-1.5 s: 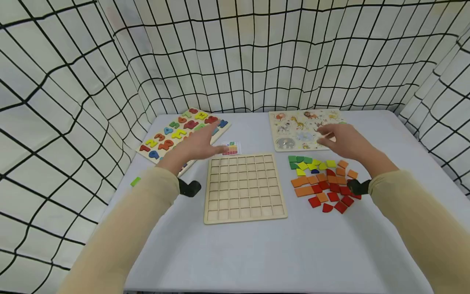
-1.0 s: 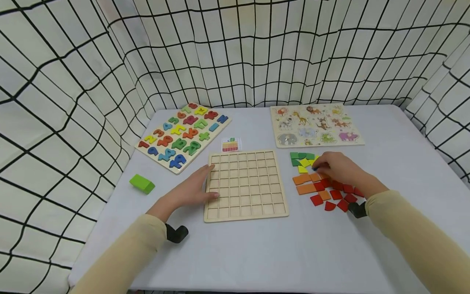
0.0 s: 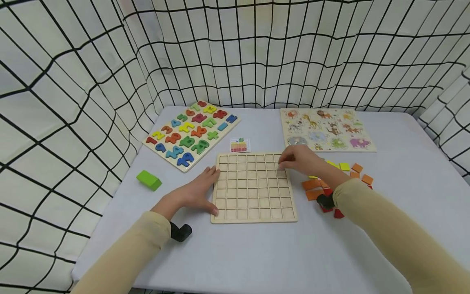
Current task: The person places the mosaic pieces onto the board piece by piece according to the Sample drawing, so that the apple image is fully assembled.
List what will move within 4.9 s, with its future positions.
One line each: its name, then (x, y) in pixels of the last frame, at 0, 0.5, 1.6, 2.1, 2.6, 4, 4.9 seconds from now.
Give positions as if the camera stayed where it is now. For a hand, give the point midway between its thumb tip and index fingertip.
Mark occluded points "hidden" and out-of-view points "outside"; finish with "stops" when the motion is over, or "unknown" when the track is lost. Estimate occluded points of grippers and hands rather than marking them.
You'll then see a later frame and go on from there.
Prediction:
small dark blue mosaic piece: (284, 168) (246, 162) (240, 167) stops
green quarter-circle mosaic piece: (305, 167) (305, 167) (305, 167) (305, 167) (303, 166) (251, 158) (252, 159)
right hand: (270, 165) (235, 161) (232, 165) (277, 153) (293, 167) (241, 159) (243, 153)

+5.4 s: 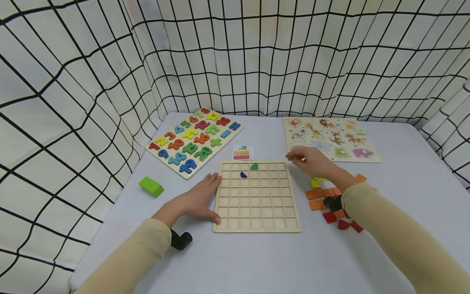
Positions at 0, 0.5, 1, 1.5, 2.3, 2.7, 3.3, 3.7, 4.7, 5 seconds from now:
green square mosaic piece: (306, 167) (306, 167) (305, 166) (274, 163) (263, 166) stops
green quarter-circle mosaic piece: (315, 168) (315, 168) (315, 168) (315, 168) (315, 168) (315, 168) (315, 168) (315, 168) (312, 166) (294, 164)
right hand: (280, 159) (299, 167) (294, 168) (266, 161) (253, 165) (253, 165) (285, 159) (306, 167) (303, 167) (286, 164)

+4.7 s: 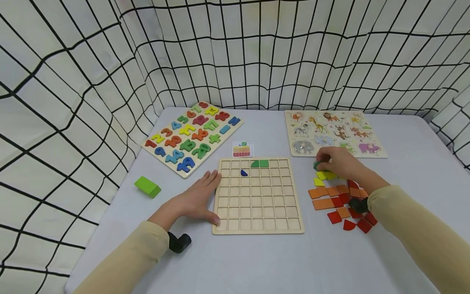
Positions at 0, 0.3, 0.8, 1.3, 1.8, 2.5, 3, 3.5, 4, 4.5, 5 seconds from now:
green quarter-circle mosaic piece: (316, 164) (297, 163) (268, 171) stops
green square mosaic piece: (328, 168) (328, 168) (328, 168) (328, 168) (328, 168) (328, 168) (327, 167) (291, 163) (255, 168) (254, 173) (253, 173)
right hand: (306, 165) (288, 161) (259, 167) (255, 169) (259, 172) (312, 164) (315, 168) (283, 163) (248, 167) (245, 170) (246, 176)

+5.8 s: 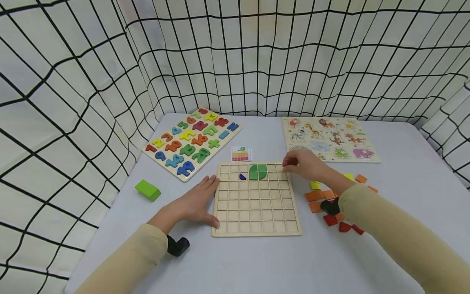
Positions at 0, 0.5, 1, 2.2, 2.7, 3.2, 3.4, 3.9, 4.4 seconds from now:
yellow quarter-circle mosaic piece: (315, 186) (315, 186) (311, 184) (232, 180) (223, 187) stops
right hand: (274, 169) (305, 176) (300, 186) (222, 178) (214, 183) (214, 185) (217, 182) (273, 165) (303, 177)

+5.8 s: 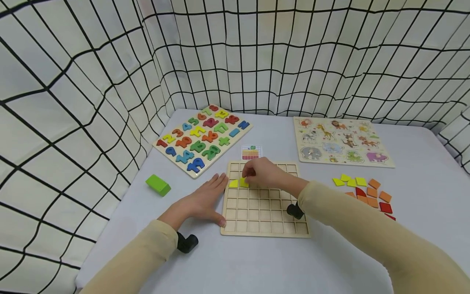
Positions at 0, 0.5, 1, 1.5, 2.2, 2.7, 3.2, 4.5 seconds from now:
yellow mosaic piece: (339, 182) (339, 182) (339, 182) (339, 182) (337, 180) (303, 177) (264, 182) (253, 184)
right hand: (236, 180) (234, 182) (255, 173) (314, 167) (323, 182) (293, 174) (254, 178) (243, 182)

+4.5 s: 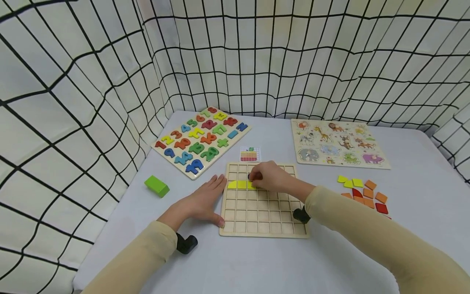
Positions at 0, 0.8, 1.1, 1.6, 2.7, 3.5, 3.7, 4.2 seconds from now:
yellow mosaic piece: (342, 179) (342, 179) (342, 178) (326, 170) (268, 178) (262, 185) stops
right hand: (242, 183) (321, 167) (326, 180) (310, 171) (257, 177) (252, 182) stops

